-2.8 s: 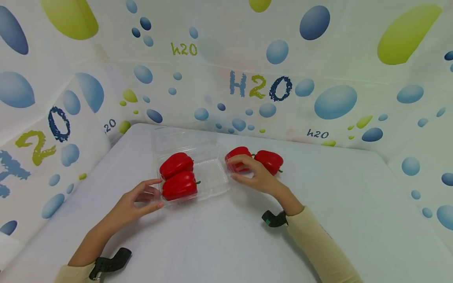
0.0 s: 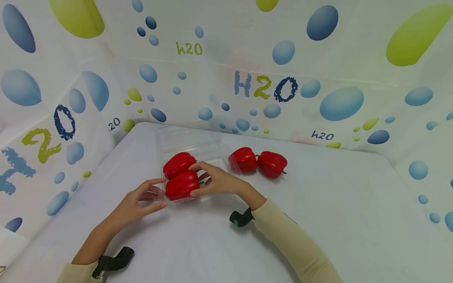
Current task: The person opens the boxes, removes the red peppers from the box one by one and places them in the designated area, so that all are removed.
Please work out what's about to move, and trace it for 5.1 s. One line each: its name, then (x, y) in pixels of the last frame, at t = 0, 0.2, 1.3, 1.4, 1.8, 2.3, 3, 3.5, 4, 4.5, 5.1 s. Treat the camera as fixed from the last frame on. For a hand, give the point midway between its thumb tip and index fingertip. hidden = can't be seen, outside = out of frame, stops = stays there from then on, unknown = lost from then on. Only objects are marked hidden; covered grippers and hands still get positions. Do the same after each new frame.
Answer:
red bell pepper: (183, 185) (183, 185) (182, 185) (183, 185) (182, 185) (183, 183) (184, 183) (186, 179) (186, 178) (188, 178) (194, 177)
right hand: (185, 181) (185, 182) (185, 182) (185, 182) (185, 182) (187, 179) (188, 177) (191, 171) (192, 171) (193, 171) (199, 171)

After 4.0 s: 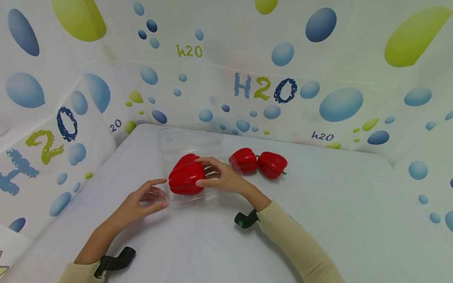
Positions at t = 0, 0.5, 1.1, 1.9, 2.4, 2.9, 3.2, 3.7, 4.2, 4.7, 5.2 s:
red bell pepper: (187, 178) (189, 178) (195, 177) (203, 180) (211, 181) (217, 181) (221, 182) (227, 183) (232, 183) (240, 183) (244, 184)
right hand: (193, 171) (193, 171) (200, 171) (209, 174) (217, 175) (222, 175) (226, 176) (233, 177) (238, 178) (245, 178) (249, 179)

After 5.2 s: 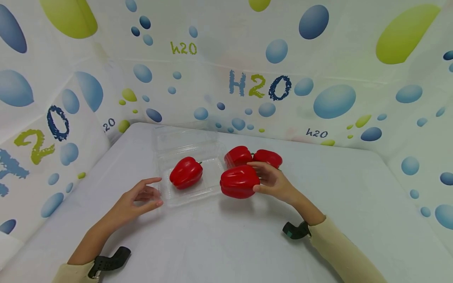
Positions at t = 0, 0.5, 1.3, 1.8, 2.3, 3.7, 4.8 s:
red bell pepper: (239, 182) (245, 184) (249, 187) (249, 189) stops
right hand: (245, 176) (249, 179) (254, 182) (254, 183) (254, 186) stops

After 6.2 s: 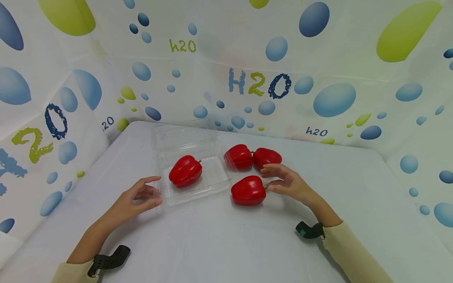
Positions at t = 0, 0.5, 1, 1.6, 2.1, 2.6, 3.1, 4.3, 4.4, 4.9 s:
right hand: (260, 178) (263, 176) (264, 175) (260, 177) (258, 178) (255, 177) (248, 179) (229, 180) (226, 180) (218, 182)

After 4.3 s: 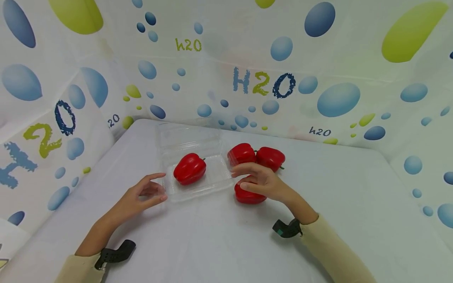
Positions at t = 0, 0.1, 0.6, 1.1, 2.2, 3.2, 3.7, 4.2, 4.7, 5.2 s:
right hand: (233, 178) (231, 178) (222, 180) (214, 182) (199, 180) (193, 167) (195, 161) (192, 162) (188, 167) (188, 170)

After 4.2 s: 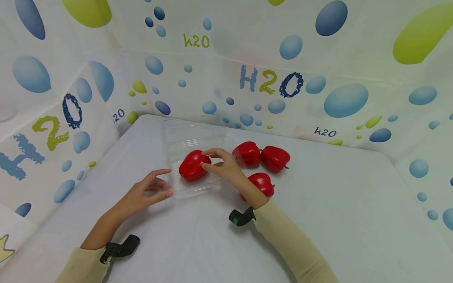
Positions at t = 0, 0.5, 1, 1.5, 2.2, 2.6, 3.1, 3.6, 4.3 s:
right hand: (198, 159) (193, 164) (193, 167) stops

